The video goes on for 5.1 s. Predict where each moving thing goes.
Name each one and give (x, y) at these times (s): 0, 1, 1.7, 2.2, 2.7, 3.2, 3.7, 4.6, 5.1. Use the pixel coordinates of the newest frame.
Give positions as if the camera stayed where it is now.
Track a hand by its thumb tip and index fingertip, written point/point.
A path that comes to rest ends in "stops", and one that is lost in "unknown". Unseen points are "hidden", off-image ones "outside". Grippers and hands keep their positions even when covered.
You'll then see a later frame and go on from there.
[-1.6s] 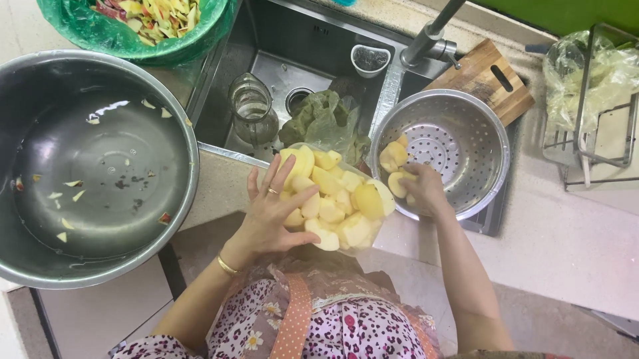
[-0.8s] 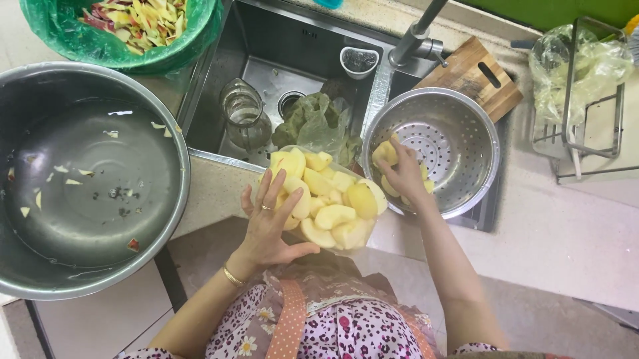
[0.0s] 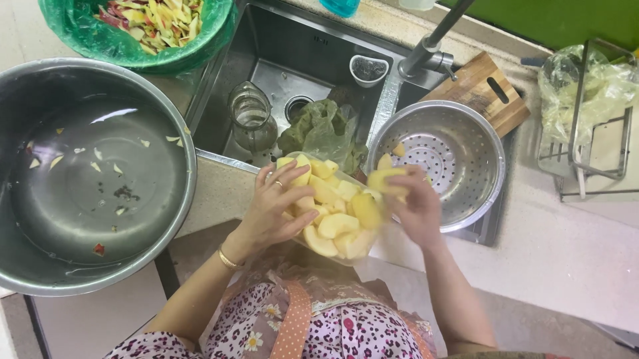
handful of peeled apple slices: hidden (396, 195) (396, 195) (393, 184) (395, 188) (314, 190) hidden hidden hidden
peeled apple wedge: hidden hidden hidden hidden hidden (412, 205) (410, 198) (396, 205) (351, 239)
left hand: (314, 215)/(312, 194) (314, 158)/(327, 159) (320, 169)/(333, 155) (316, 167)/(329, 153) (307, 174)/(321, 154) (314, 176)/(329, 153) (320, 189)/(333, 147) (305, 195)/(300, 168) (337, 254)/(341, 242)
right hand: (385, 200)/(390, 182) (378, 174)/(385, 159) (365, 152)/(360, 138) (386, 189)/(390, 179) (388, 183)/(386, 176) (320, 203)/(309, 169) (400, 201)/(407, 184) (400, 216)/(407, 195) (366, 248)/(364, 241)

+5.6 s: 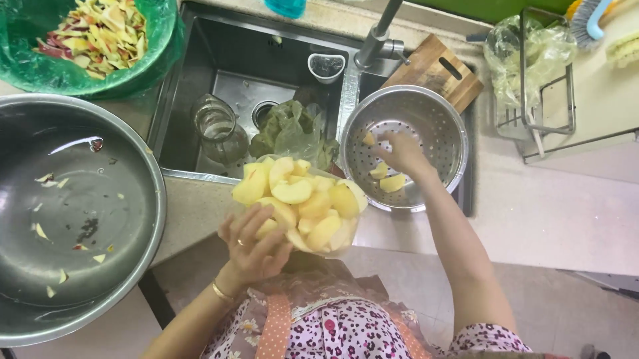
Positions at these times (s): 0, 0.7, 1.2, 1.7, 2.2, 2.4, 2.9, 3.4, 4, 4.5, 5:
clear plastic container of peeled apple slices: (300, 204) (304, 208) (303, 210) (299, 210) (302, 205) (298, 206) (300, 206) (298, 210) (318, 226) (484, 261) (523, 241)
pair of peeled apple pieces: (388, 179) (373, 192) (397, 184) hidden hidden hidden hidden hidden hidden hidden hidden
left hand: (290, 241)/(283, 227) (260, 213)/(251, 196) (265, 210)/(257, 192) (259, 197)/(250, 173) (230, 179)/(243, 158) (225, 178)/(239, 161) (238, 177)/(252, 160) (220, 168)/(259, 160) (272, 186)/(291, 174) (451, 235)/(459, 220) (482, 226)/(479, 210)
right hand: (374, 149)/(378, 137) (370, 204)/(370, 193) (390, 188)/(384, 178) (347, 212)/(352, 176) (374, 154)/(376, 129) (367, 156)/(367, 139) (367, 208)/(366, 187) (395, 207)/(384, 205) (398, 244)/(386, 221) (581, 279)/(549, 254) (603, 261)/(571, 238)

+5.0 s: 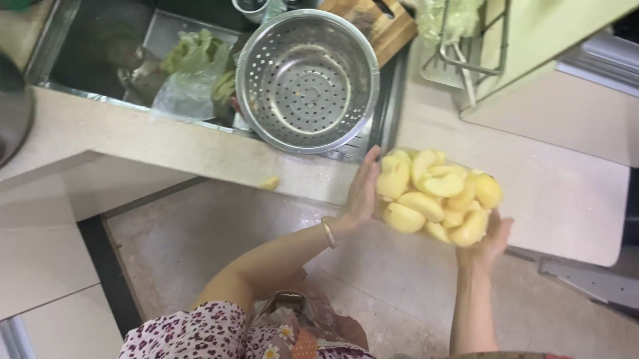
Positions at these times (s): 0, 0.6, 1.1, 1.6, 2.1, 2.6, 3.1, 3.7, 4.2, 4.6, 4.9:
clear plastic container of peeled apple slices: (437, 197) (440, 169) stops
peeled apple chunk: (270, 182) (276, 201) (279, 210) (232, 197) (138, 170) outside outside outside outside outside outside
peeled apple chunk: (154, 81) (154, 81) (335, 216) (305, 207) hidden hidden hidden hidden hidden hidden hidden
left hand: (367, 162)/(376, 149) (285, 194)/(294, 179) (283, 206)/(287, 202) (263, 194)/(264, 193) (160, 170)/(162, 159) outside outside outside outside outside outside
right hand: (512, 219)/(489, 197) (332, 253)/(336, 251) (334, 226)/(341, 210) (301, 212)/(304, 205) (218, 184)/(214, 156) (214, 86)/(221, 88) (247, 136)/(256, 142) (183, 100)/(194, 103) (93, 47)/(103, 49) (24, 85)/(2, 74) outside

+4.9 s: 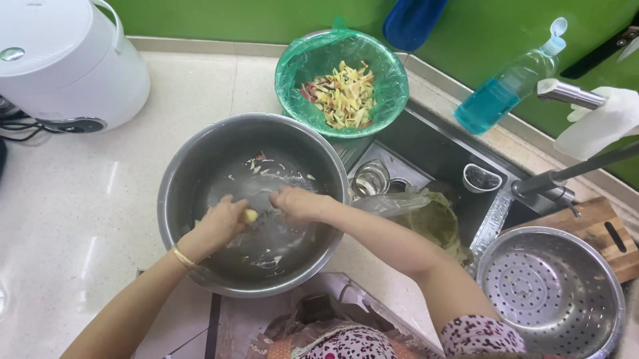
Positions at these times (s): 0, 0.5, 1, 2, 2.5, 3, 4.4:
peeled apple chunk: (250, 215) (287, 181) (477, 235) outside outside outside hidden
peeled apple chunk: hidden (335, 172) (530, 277) outside outside outside hidden
left hand: (247, 229)/(245, 210) (284, 193)/(289, 171) (470, 250)/(483, 231) outside outside outside outside
right hand: (288, 215)/(277, 203) (337, 189)/(322, 161) (522, 282)/(539, 270) outside outside outside outside

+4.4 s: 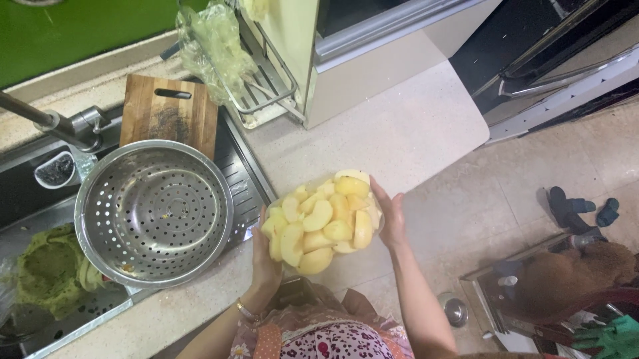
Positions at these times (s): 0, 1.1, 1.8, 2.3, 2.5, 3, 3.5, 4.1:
clear plastic container of peeled apple slices: (319, 221) (558, 192) outside outside outside outside outside outside
left hand: (253, 226)/(267, 206) (538, 137)/(547, 147) outside outside outside outside outside outside
right hand: (400, 193)/(373, 177) (623, 219)/(613, 208) outside outside outside outside outside outside

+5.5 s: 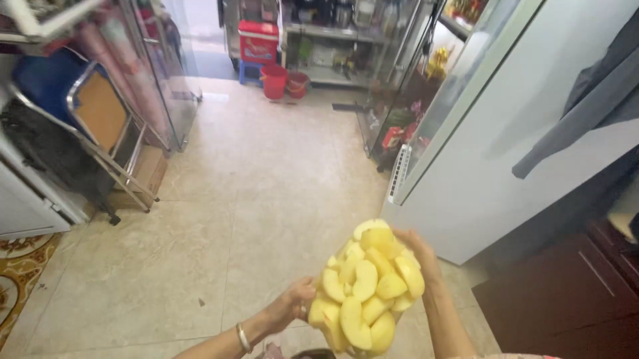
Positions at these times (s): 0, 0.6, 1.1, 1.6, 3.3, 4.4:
clear plastic container of peeled apple slices: (365, 287) (379, 110) (383, 69) (395, 78) (398, 96) (438, 132)
glass refrigerator door: (464, 100) (464, 100) (464, 100) (509, 85) (397, 118) (444, 110)
left hand: (313, 292)/(332, 285) (356, 103)/(366, 115) (365, 59)/(373, 73) (371, 73)/(379, 83) (395, 86)/(397, 98) (426, 133)/(430, 144)
right hand: (404, 243)/(383, 240) (423, 109)/(415, 112) (428, 76)/(436, 73) (446, 78)/(454, 78) (351, 109)/(356, 114) (438, 120)/(454, 124)

